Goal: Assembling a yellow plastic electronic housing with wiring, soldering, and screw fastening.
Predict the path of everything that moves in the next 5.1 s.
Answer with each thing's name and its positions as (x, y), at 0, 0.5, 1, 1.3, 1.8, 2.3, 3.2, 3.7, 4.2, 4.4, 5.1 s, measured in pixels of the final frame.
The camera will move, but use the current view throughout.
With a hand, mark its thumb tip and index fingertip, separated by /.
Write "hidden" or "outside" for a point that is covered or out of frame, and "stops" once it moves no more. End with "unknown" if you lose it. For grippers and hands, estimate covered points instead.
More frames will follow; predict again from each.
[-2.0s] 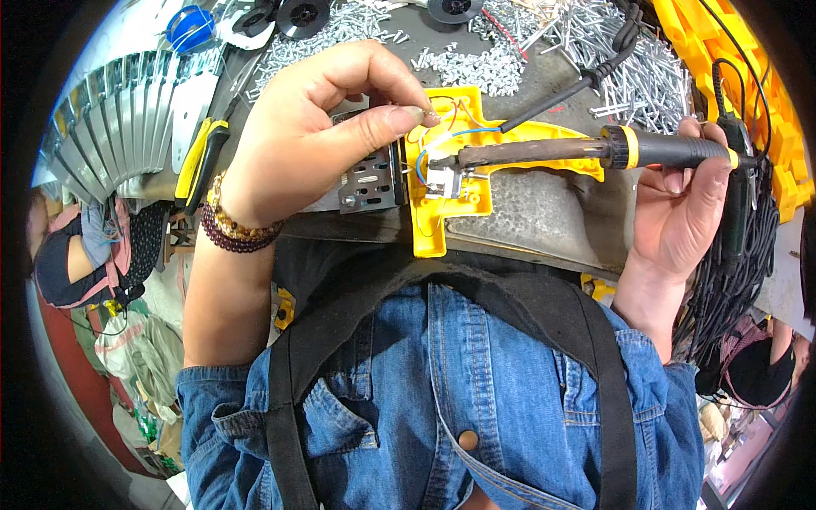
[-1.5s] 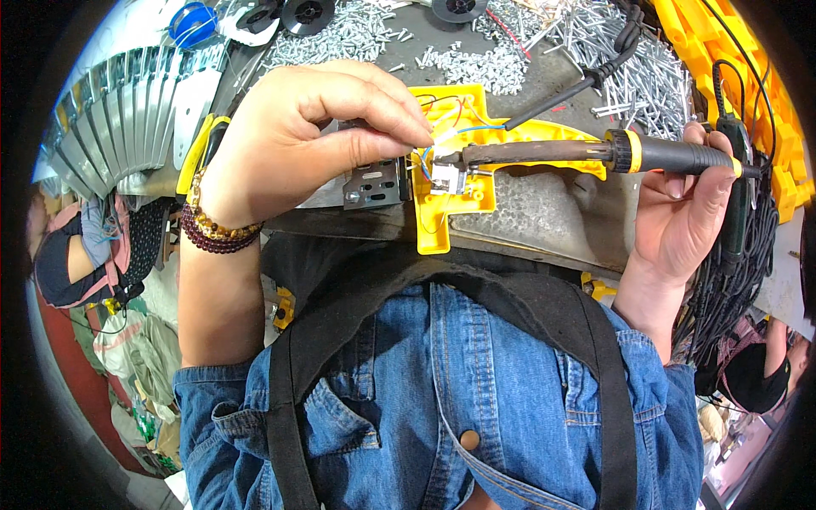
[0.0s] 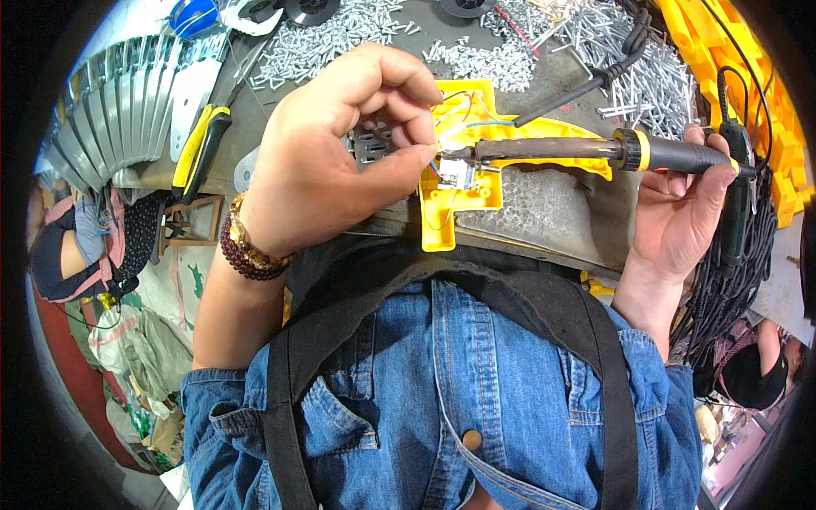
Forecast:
soldering iron with black and yellow handle: (625, 149) (738, 81) outside hidden outside stops
yellow plastic housing with metal blade and cord: (467, 135) (467, 135) (467, 135) (467, 135) (467, 135) (481, 142) (482, 142) (460, 129) (460, 129) (459, 129) (453, 130)
left hand: (423, 151)/(428, 88) (429, 154)/(428, 110) (437, 155)/(438, 110) (423, 159)/(423, 114) (428, 158)/(431, 105) (431, 155)/(433, 102) (434, 163)/(434, 104) (426, 159)/(431, 106) (422, 160)/(430, 109) (410, 166)/(424, 118) (422, 151)/(417, 137)

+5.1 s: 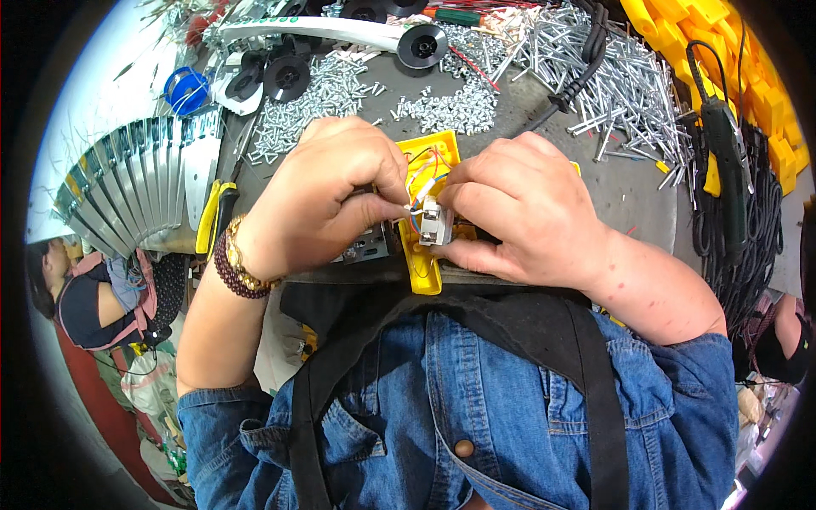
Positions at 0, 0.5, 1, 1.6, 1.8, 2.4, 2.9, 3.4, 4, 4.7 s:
yellow plastic housing with metal blade and cord: (428, 181) (427, 176) (428, 178) (428, 178) (427, 179) (426, 171) (431, 173) (433, 172) (442, 186) (450, 189)
screwdriver with green and orange handle: (437, 14) (437, 14) (437, 14) (437, 14) (437, 14) (437, 14) (437, 14) (437, 14) outside (575, 105)
left hand: (398, 210)/(389, 202) (390, 199)/(388, 188) (391, 206)/(392, 199) (379, 204)/(389, 205) (370, 202)/(390, 205) (374, 203)/(402, 207) (407, 215)/(401, 205) (410, 201)/(405, 191) (403, 203)/(403, 194) (433, 250)/(432, 193)
right hand: (450, 246)/(466, 212) (451, 243)/(470, 210) (453, 249)/(470, 216) (449, 250)/(470, 211) (449, 250)/(469, 214) (450, 240)/(467, 203) (451, 240)/(448, 199) (447, 234)/(463, 198) (449, 20)/(463, 7) (600, 111)/(578, 95)

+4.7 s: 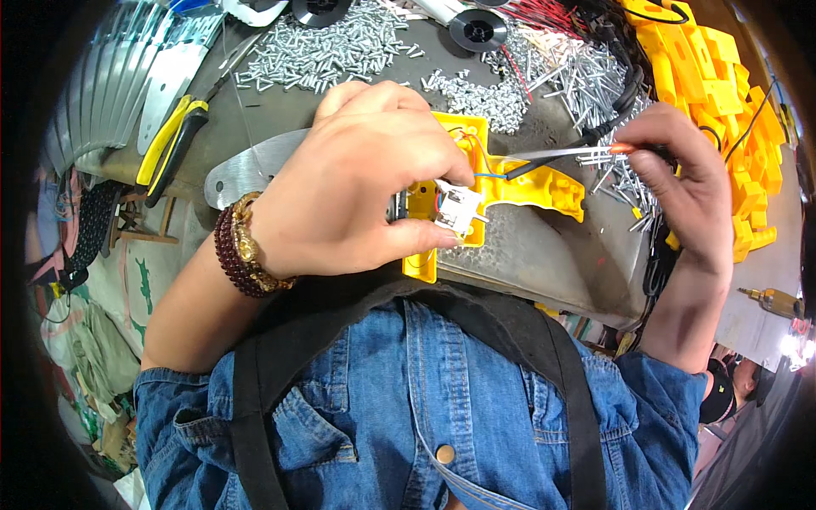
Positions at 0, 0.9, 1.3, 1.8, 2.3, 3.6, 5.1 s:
yellow plastic housing with metal blade and cord: (477, 181) (482, 190) (482, 189) (480, 188) (462, 183) (457, 181) (453, 191)
white wired switch block: (458, 210) (471, 227) (471, 229) (467, 218) (456, 219) (454, 222) (474, 205)
screwdriver with green and orange handle: (620, 149) (524, 126) (534, 123) (617, 60) hidden hidden hidden
left hand: (432, 239)/(453, 179) (446, 247)/(459, 196) (442, 250)/(455, 199) (434, 209)/(459, 189) (414, 200)/(436, 204) (382, 178)/(435, 158) (408, 178)/(444, 175)
right hand: (631, 160)/(619, 140) (500, 99)/(541, 94) (508, 103)/(542, 97) (622, 78)/(634, 53) (461, 245)/(484, 208) (463, 252)/(490, 216) (474, 238)/(501, 201)

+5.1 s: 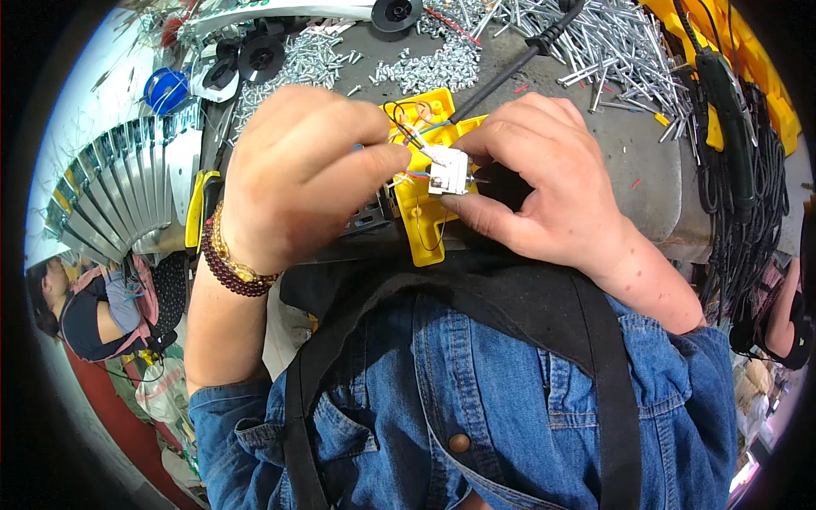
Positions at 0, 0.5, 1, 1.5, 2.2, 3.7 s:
yellow plastic housing with metal blade and cord: (421, 166) (425, 161) (431, 147) (424, 150) (422, 147) (429, 152)
left hand: (371, 170)/(392, 156) (388, 171)/(399, 165) (393, 203)/(405, 186) (389, 200)/(403, 188) (415, 237)/(418, 207) (414, 213)/(394, 143)
right hand: (463, 203)/(473, 157) (465, 199)/(474, 156) (458, 202)/(471, 160) (463, 206)/(464, 164) (446, 206)/(460, 166) (459, 177)/(428, 154)

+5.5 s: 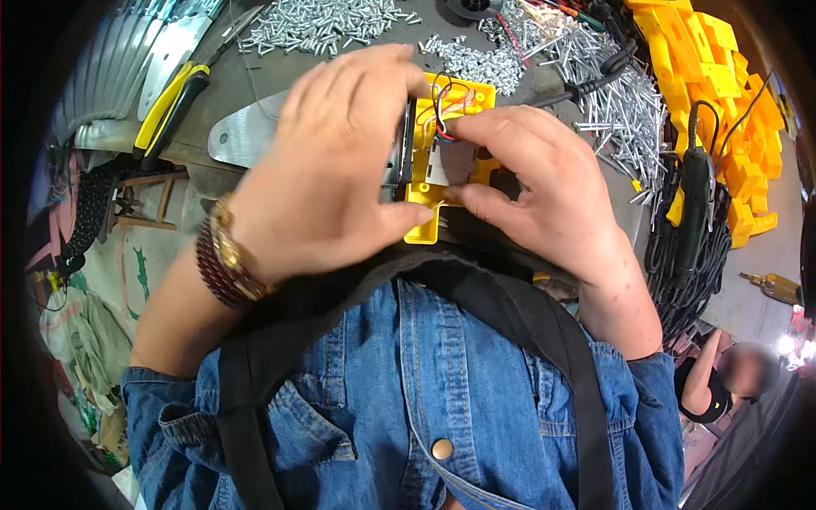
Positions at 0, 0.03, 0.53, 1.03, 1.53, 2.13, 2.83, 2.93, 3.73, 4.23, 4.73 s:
yellow plastic housing with metal blade and cord: (446, 140) (446, 142) (457, 138) (458, 145) (453, 149) (461, 148) (462, 150) (461, 143) (496, 136) (484, 236) (498, 239)
white wired switch block: (450, 162) (450, 163) (468, 168) (463, 165) (456, 162) (461, 165) (456, 182) (459, 176) hidden hidden hidden
dark green electric screwdriver: (694, 204) (694, 204) (694, 204) (694, 204) (694, 204) (694, 204) (694, 204) (694, 204) (748, 271) (746, 206) (726, 42)
left hand: (393, 194)/(417, 86) (389, 193)/(417, 74) (390, 181)/(453, 53) (384, 183)/(466, 56) (430, 153)/(426, 73) (439, 158)/(424, 87) (428, 163)/(432, 89) (424, 156)/(438, 77) (427, 179)/(474, 60) (424, 221)/(483, 189) (445, 231)/(496, 197)
right hand: (469, 187)/(462, 133) (469, 186)/(461, 133) (488, 195)/(480, 134) (493, 186)/(480, 127) (472, 185)/(485, 120) (485, 180)/(498, 147) (496, 163)/(498, 160) (501, 171)/(508, 158) (767, 254)/(774, 245) (784, 245)/(776, 155) (708, 6)/(699, 2)

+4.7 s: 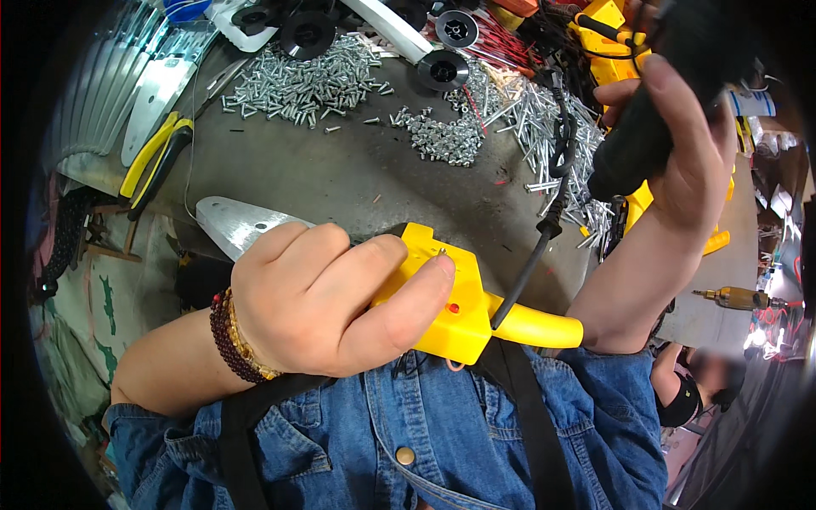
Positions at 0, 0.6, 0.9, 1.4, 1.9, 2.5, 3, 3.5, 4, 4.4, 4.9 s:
yellow plastic housing with metal blade and cord: (449, 296) (447, 289) (447, 291) (447, 295) (442, 288) (438, 293) (446, 279) (449, 285) (425, 305) (430, 314) (431, 312)
dark green electric screwdriver: (663, 102) (686, 113) (631, 86) (655, 101) (637, 87) (692, 147) (689, 157) (676, 159) (555, 134) (509, 119) (546, 156)
left hand: (406, 289)/(445, 267) (398, 281)/(433, 252) (396, 284)/(433, 260) (396, 278)/(443, 264) (396, 263)/(439, 228) (392, 263)/(432, 226) (393, 253)/(413, 201) (390, 259)/(408, 212) (365, 314)/(387, 306) (396, 318)/(402, 321) (383, 316)/(399, 314)
right hand: (651, 69)/(645, 59) (752, 114)/(708, 53) (652, 53)/(617, 23) (712, 82)/(661, 18) (691, 58)/outside unknown

